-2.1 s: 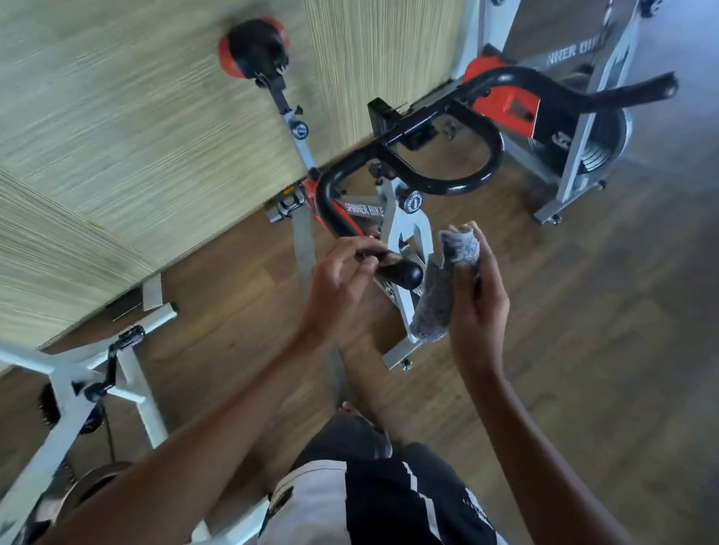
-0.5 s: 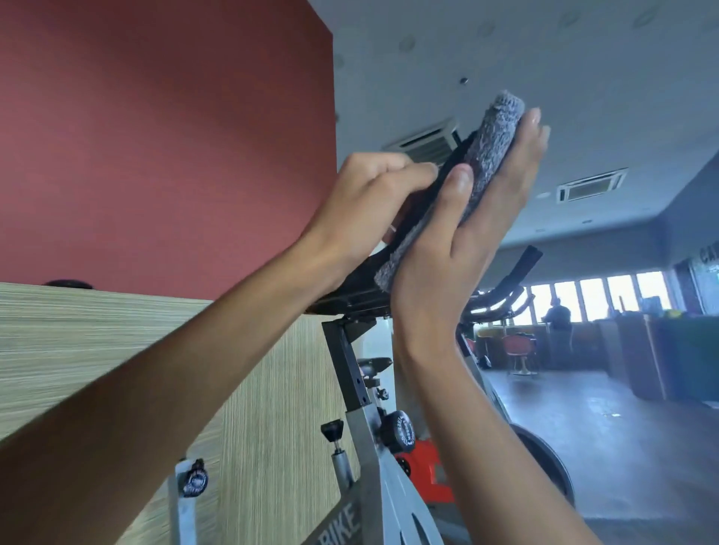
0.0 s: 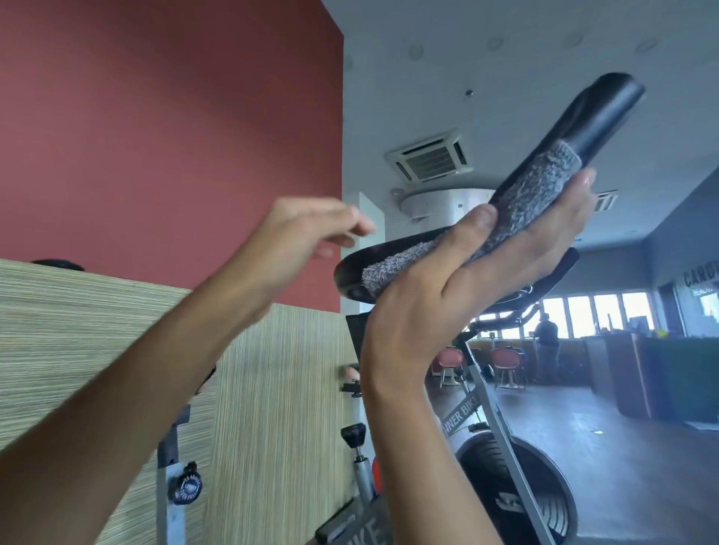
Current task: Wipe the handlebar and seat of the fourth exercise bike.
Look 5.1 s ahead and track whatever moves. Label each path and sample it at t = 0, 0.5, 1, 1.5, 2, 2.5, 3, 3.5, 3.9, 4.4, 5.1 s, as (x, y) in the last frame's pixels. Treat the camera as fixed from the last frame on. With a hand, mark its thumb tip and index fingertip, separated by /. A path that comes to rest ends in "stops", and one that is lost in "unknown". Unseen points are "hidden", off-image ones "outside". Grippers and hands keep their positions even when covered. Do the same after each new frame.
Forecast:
grey cleaning cloth: (463, 205) (354, 276) (356, 299) (375, 304) (378, 310) (387, 300) (436, 209) (698, 73) outside outside (528, 273)
left hand: (360, 218)/(379, 238) (309, 229)/(357, 262) (303, 237)/(357, 261) (303, 240)/(355, 261) (306, 246)/(353, 262) (355, 251)/(378, 266) (401, 193)/(413, 199) (607, 85)/(598, 112) outside (610, 207)/(606, 215) (495, 254)/(495, 254)

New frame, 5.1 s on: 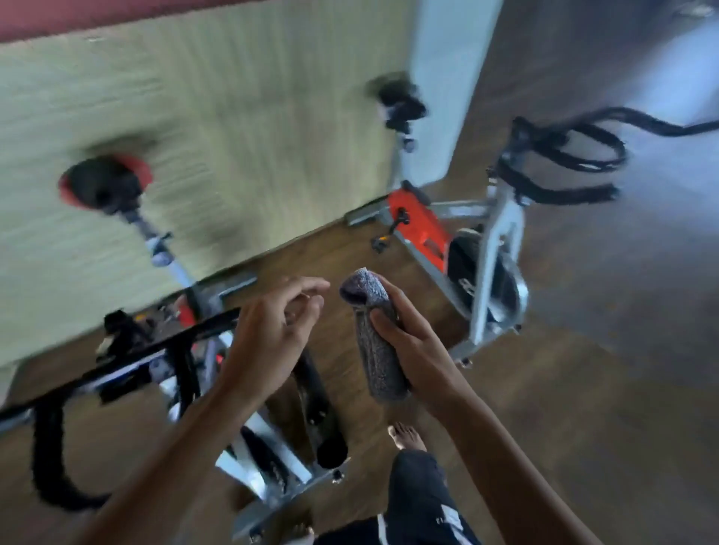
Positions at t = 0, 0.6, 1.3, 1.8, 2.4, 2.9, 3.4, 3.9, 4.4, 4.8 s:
grey cleaning cloth: (375, 337) (375, 402) (317, 419) (309, 390) (311, 362) (292, 331) (213, 330) (214, 325) (278, 367) (348, 452)
left hand: (320, 297)/(333, 285) (333, 462)/(320, 437) (333, 462)/(312, 443) (355, 456)/(311, 455) (339, 367)/(304, 364) (328, 356)/(291, 367) (325, 357)/(292, 365) (326, 354)/(290, 365) (354, 421)/(343, 467) (364, 418)/(334, 413)
right hand: (371, 312)/(366, 278) (367, 391)/(332, 359) (338, 407)/(301, 395) (328, 385)/(293, 380) (310, 355)/(287, 349) (290, 323)/(269, 333) (212, 323)/(186, 339) (214, 319)/(185, 339) (276, 355)/(247, 390) (354, 432)/(309, 475)

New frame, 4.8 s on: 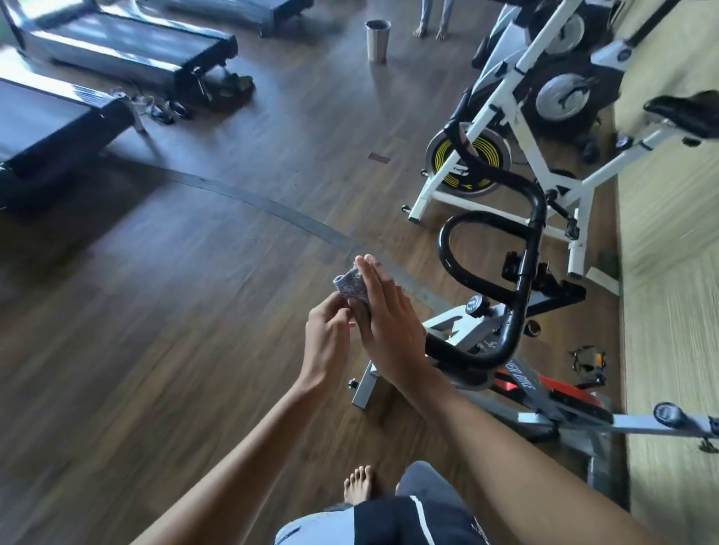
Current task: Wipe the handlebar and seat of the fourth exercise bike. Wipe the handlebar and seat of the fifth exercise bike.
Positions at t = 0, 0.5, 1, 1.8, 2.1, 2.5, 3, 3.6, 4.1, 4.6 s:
grey cleaning cloth: (351, 285) (372, 303) (418, 340) (501, 340) (505, 339) (500, 331) (467, 321) (246, 320) (247, 215) (318, 160)
left hand: (353, 312)/(374, 301) (352, 304)/(371, 299) (416, 338)/(396, 308) (397, 348)/(392, 311) (397, 349)/(392, 311) (394, 351)/(390, 312) (301, 344)/(309, 329) (140, 323)/(153, 308) (181, 194)/(195, 187) (292, 127)/(305, 132)
right hand: (354, 297)/(364, 261) (375, 320)/(389, 283) (427, 349)/(423, 318) (514, 345)/(489, 323) (518, 342)/(496, 321) (510, 332)/(494, 316) (459, 283)/(443, 275) (244, 278)/(232, 277) (255, 185)/(246, 185) (337, 143)/(330, 140)

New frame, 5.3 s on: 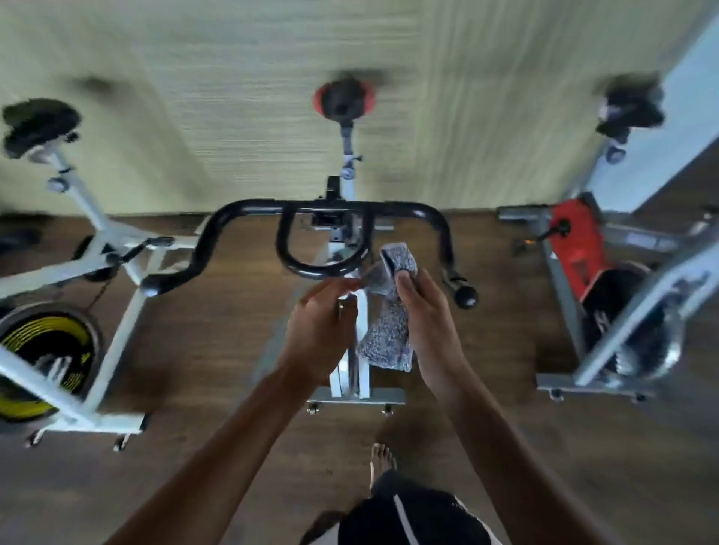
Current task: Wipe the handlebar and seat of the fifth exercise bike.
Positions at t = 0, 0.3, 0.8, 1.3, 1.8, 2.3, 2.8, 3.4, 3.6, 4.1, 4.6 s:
grey cleaning cloth: (389, 312) (426, 277) (424, 277) (441, 290) (456, 291) (472, 300) (460, 285) (455, 255) (450, 237) (431, 203) (411, 194)
left hand: (351, 297)/(364, 284) (403, 260)/(399, 248) (407, 281)/(426, 275) (438, 303)/(440, 284) (449, 290)/(465, 274) (449, 291)/(478, 282) (447, 275)/(469, 265) (442, 247)/(456, 234) (437, 232)/(445, 218) (420, 209)/(419, 192) (407, 203)/(400, 188)
right hand: (397, 270)/(386, 287) (435, 246)/(420, 248) (431, 257)/(421, 258) (448, 276)/(459, 271) (486, 291)/(468, 279) (497, 303)/(480, 294) (475, 262)/(468, 255) (463, 253)/(453, 243) (466, 235)/(453, 236) (439, 229)/(440, 220) (442, 230)/(442, 220)

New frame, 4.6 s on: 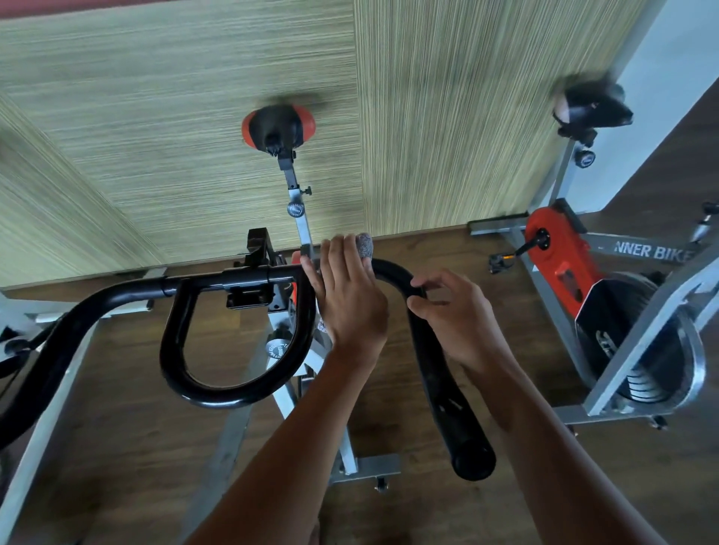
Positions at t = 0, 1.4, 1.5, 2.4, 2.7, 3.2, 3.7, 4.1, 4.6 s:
grey cleaning cloth: (363, 246) (337, 309) (334, 314) (371, 502) outside (464, 520) (462, 462) (477, 461) (462, 429)
left hand: (358, 260)/(347, 239) (281, 277)/(297, 256) (282, 276)/(297, 259) (301, 375)/(337, 346) (469, 485)/(464, 426) (441, 449)/(477, 427) (446, 452)/(477, 482) (437, 445)/(470, 486) (421, 424)/(472, 450)
right hand: (414, 297)/(411, 282) (325, 248)/(338, 259) (326, 249)/(336, 259) (398, 397)/(390, 346) outside/(634, 539) (499, 512)/(513, 451) (460, 470)/(502, 461) (458, 448)/(489, 469) (444, 418)/(470, 436)

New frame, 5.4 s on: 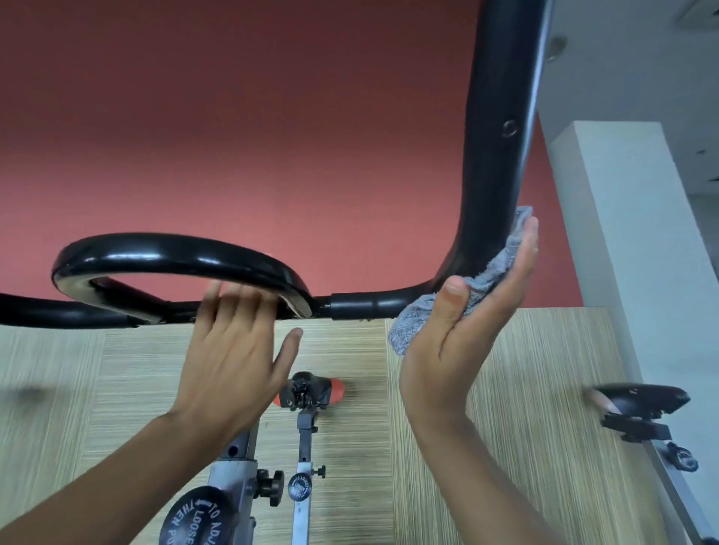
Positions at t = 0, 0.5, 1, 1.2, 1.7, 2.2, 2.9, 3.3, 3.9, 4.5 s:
grey cleaning cloth: (466, 292) (413, 341) (374, 376) (343, 322) (335, 279) (321, 295) (281, 312) hidden hidden outside
left hand: (285, 331)/(261, 305) (260, 348)/(268, 308) (245, 366)/(273, 304) (246, 368)/(272, 304) (235, 364)/(273, 303) (267, 368)/(274, 321) (66, 393)/(162, 335) unknown

